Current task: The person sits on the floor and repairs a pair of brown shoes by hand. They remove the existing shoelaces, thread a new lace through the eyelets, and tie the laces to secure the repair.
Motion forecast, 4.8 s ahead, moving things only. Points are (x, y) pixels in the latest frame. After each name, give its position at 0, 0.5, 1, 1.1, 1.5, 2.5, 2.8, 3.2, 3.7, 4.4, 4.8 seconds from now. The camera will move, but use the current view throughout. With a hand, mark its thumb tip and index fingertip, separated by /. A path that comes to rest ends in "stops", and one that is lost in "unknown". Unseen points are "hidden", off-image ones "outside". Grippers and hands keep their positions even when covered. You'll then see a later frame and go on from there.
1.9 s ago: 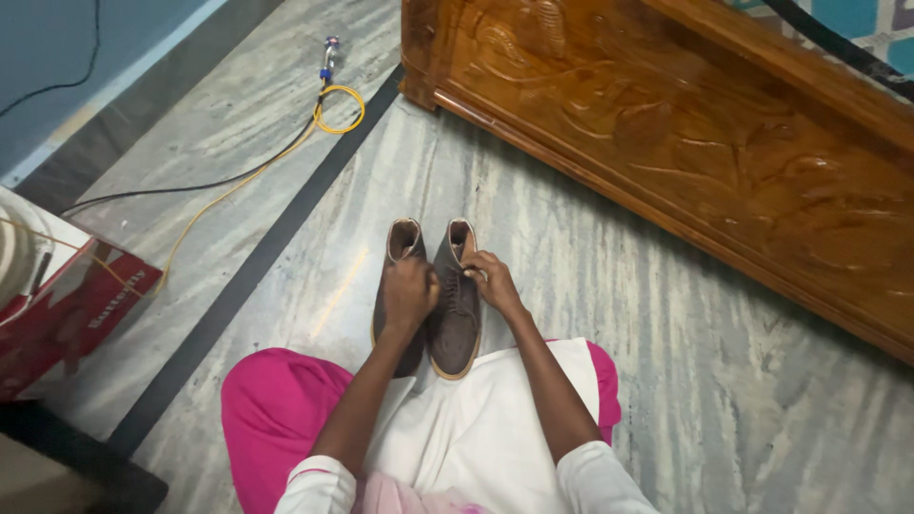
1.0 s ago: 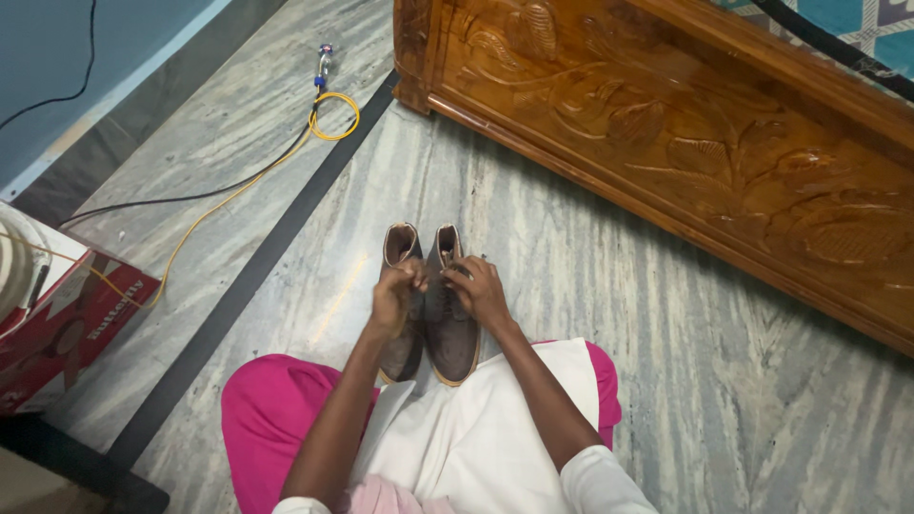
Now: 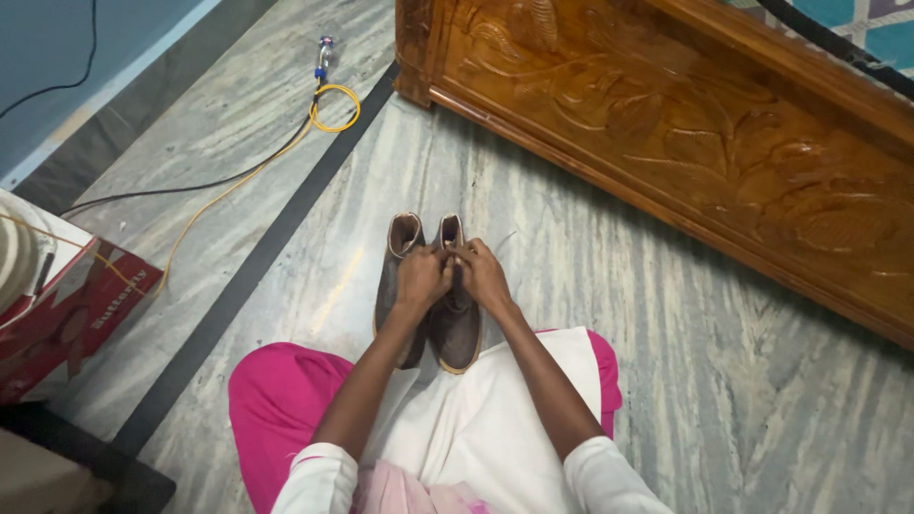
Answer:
brown shoelace: (451, 263) (449, 267) (495, 273) (489, 267) (467, 269) (445, 291) (451, 289) (451, 277) (445, 274) (481, 264) (473, 266)
left hand: (450, 265)/(449, 251) (437, 264)/(437, 255) (439, 270)/(443, 260) (443, 269)/(445, 262) (437, 276)/(441, 276) (430, 318)/(430, 347) (435, 364)/(440, 372) (437, 276)/(444, 254) (429, 269)/(436, 259) (428, 271)/(438, 259) (436, 276)/(436, 272)
right hand: (462, 261)/(452, 251) (449, 275)/(448, 267) (596, 214)/(594, 213) (545, 241)/(567, 252) (413, 313)/(461, 276) (417, 316)/(469, 278) (417, 313)/(473, 277) (456, 289)/(473, 275) (453, 283)/(444, 266) (581, 228)/(581, 233) (421, 325)/(474, 283)

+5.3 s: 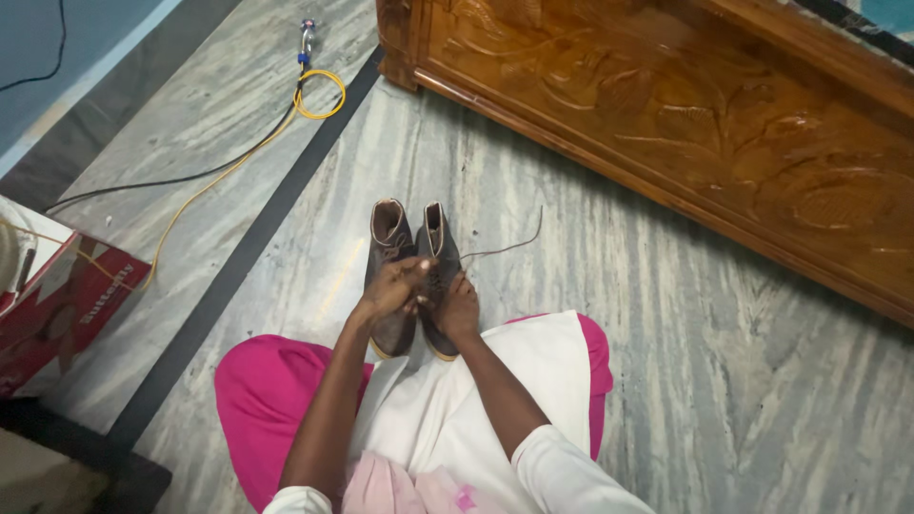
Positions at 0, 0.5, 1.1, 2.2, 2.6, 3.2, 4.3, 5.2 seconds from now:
brown shoelace: (453, 263) (439, 262) (436, 267) (443, 270) (452, 258) (483, 245) (437, 270) (464, 252)
left hand: (422, 269)/(431, 281) (394, 253)/(397, 234) (416, 255)/(419, 252) (415, 260)/(425, 250) (418, 258)/(426, 251) (434, 262)/(427, 261) (402, 276)/(395, 240) (415, 269)/(416, 254)
right hand: (417, 300)/(465, 271) (435, 281)/(454, 260) (445, 274)/(437, 261) (455, 270)/(457, 268) (458, 249)/(459, 236) (463, 283)/(507, 223) (438, 291)/(443, 272) (488, 233)/(481, 218)

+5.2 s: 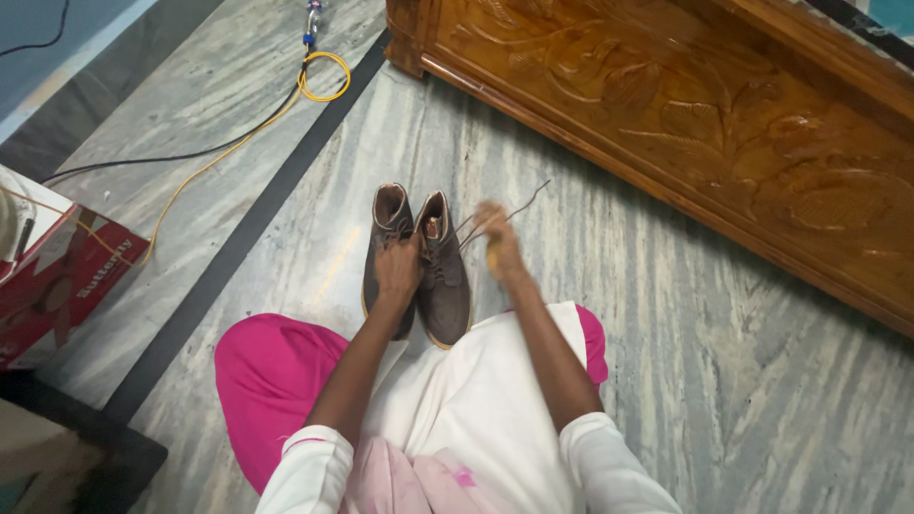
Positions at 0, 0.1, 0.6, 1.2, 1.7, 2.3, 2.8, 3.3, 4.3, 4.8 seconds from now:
brown shoelace: (464, 241) (474, 235) (479, 234) (461, 246) (438, 259) (447, 268) (484, 247) (484, 246) (460, 261) (455, 264)
left hand: (413, 257)/(416, 242) (412, 258)/(415, 240) (430, 264)/(427, 262) (407, 230)/(416, 255) (386, 221)/(369, 197) (419, 254)/(412, 247) (419, 255)/(415, 243) (429, 271)/(427, 270) (357, 193)/(334, 164) (442, 304)/(439, 256)
right hand: (489, 223)/(483, 208) (525, 202)/(520, 190) (434, 300)/(482, 250) (410, 292)/(455, 262) (422, 276)/(453, 254) (449, 275)/(449, 267) (567, 203)/(557, 205) (428, 303)/(465, 266) (421, 289)/(463, 268) (451, 270)/(452, 270)

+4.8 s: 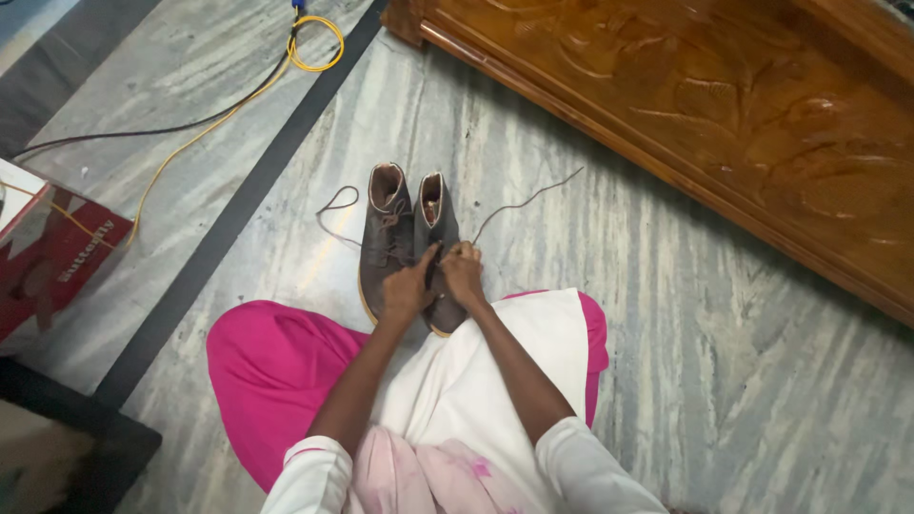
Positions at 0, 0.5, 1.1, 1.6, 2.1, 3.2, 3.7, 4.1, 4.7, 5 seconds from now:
brown ankle boot: (386, 243) (386, 243) (386, 243) (386, 243) (386, 243) (387, 253) (392, 262) stops
brown shoelace: (450, 253) (515, 237) (495, 241) (417, 188) (244, 123) (295, 227) stops
brown shoelace: (391, 224) (391, 224) (391, 224) (391, 224) (391, 224) (388, 243) (395, 243) stops
left hand: (436, 293)/(434, 243) (439, 299)/(426, 248) (433, 253)/(424, 248) (423, 7)/(399, 17) outside (380, 264)/(379, 256) (392, 252)/(390, 249) (386, 255)/(388, 250) (386, 252)/(396, 226) (389, 242)/(391, 227)
right hand: (446, 257)/(446, 257) (652, 173)/(644, 179) (412, 303)/(462, 261) (406, 290)/(465, 267) (408, 282)/(465, 260) (398, 259)/(399, 254) (407, 236)/(406, 240) (413, 245)/(405, 247) (406, 242)/(407, 238) (414, 246)/(417, 240)

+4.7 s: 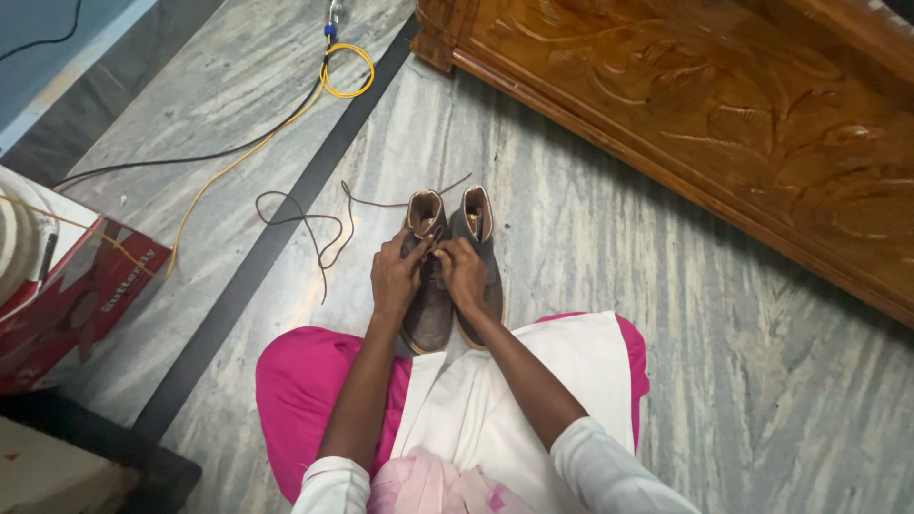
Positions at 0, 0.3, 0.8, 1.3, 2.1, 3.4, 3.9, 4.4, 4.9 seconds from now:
left hand: (419, 261)/(429, 236) (423, 252)/(426, 237) (412, 256)/(422, 235) (424, 262)/(429, 250) (416, 253)/(406, 245) (428, 263)/(425, 247) (421, 265)/(430, 246) (414, 250)/(411, 245) (387, 248)/(389, 245)
right hand: (438, 252)/(440, 247) (447, 256)/(450, 250) (434, 253)/(439, 242) (433, 260)/(441, 253) (435, 260)/(435, 250) (438, 250)/(435, 243) (437, 266)/(438, 237) (429, 257)/(429, 248) (441, 286)/(439, 285)

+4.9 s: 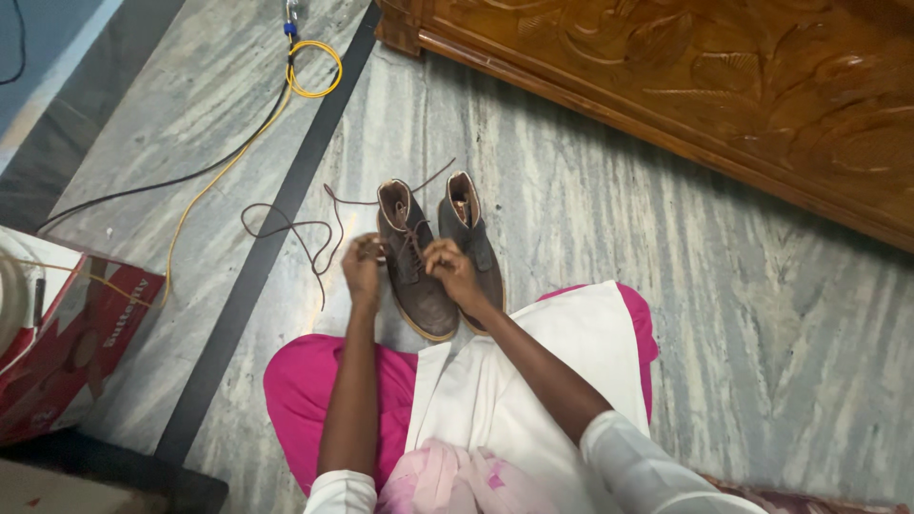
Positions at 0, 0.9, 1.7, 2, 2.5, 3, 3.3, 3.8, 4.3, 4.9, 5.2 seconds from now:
brown shoelace: (408, 246) (411, 248) (421, 243) (422, 243) (419, 242) (415, 240) (412, 241) (414, 241) (417, 245) (422, 258) (416, 250)
left hand: (374, 241)/(376, 237) (404, 243)/(412, 254) (396, 246)/(401, 223) (397, 250)/(400, 226) (413, 251)/(416, 235) (411, 241)/(404, 234) (407, 238)/(400, 240) (406, 236)/(400, 239) (384, 256)/(378, 253) (396, 249)/(392, 244) (407, 250)/(399, 245)
right hand: (433, 273)/(430, 272) (417, 241)/(416, 227) (447, 231)/(446, 243) (449, 240)/(448, 228) (424, 250)/(426, 238) (421, 246)/(426, 236) (421, 247)/(428, 233) (436, 245)/(443, 238) (446, 231)/(440, 228) (445, 264)/(448, 260) (421, 237)/(417, 224)

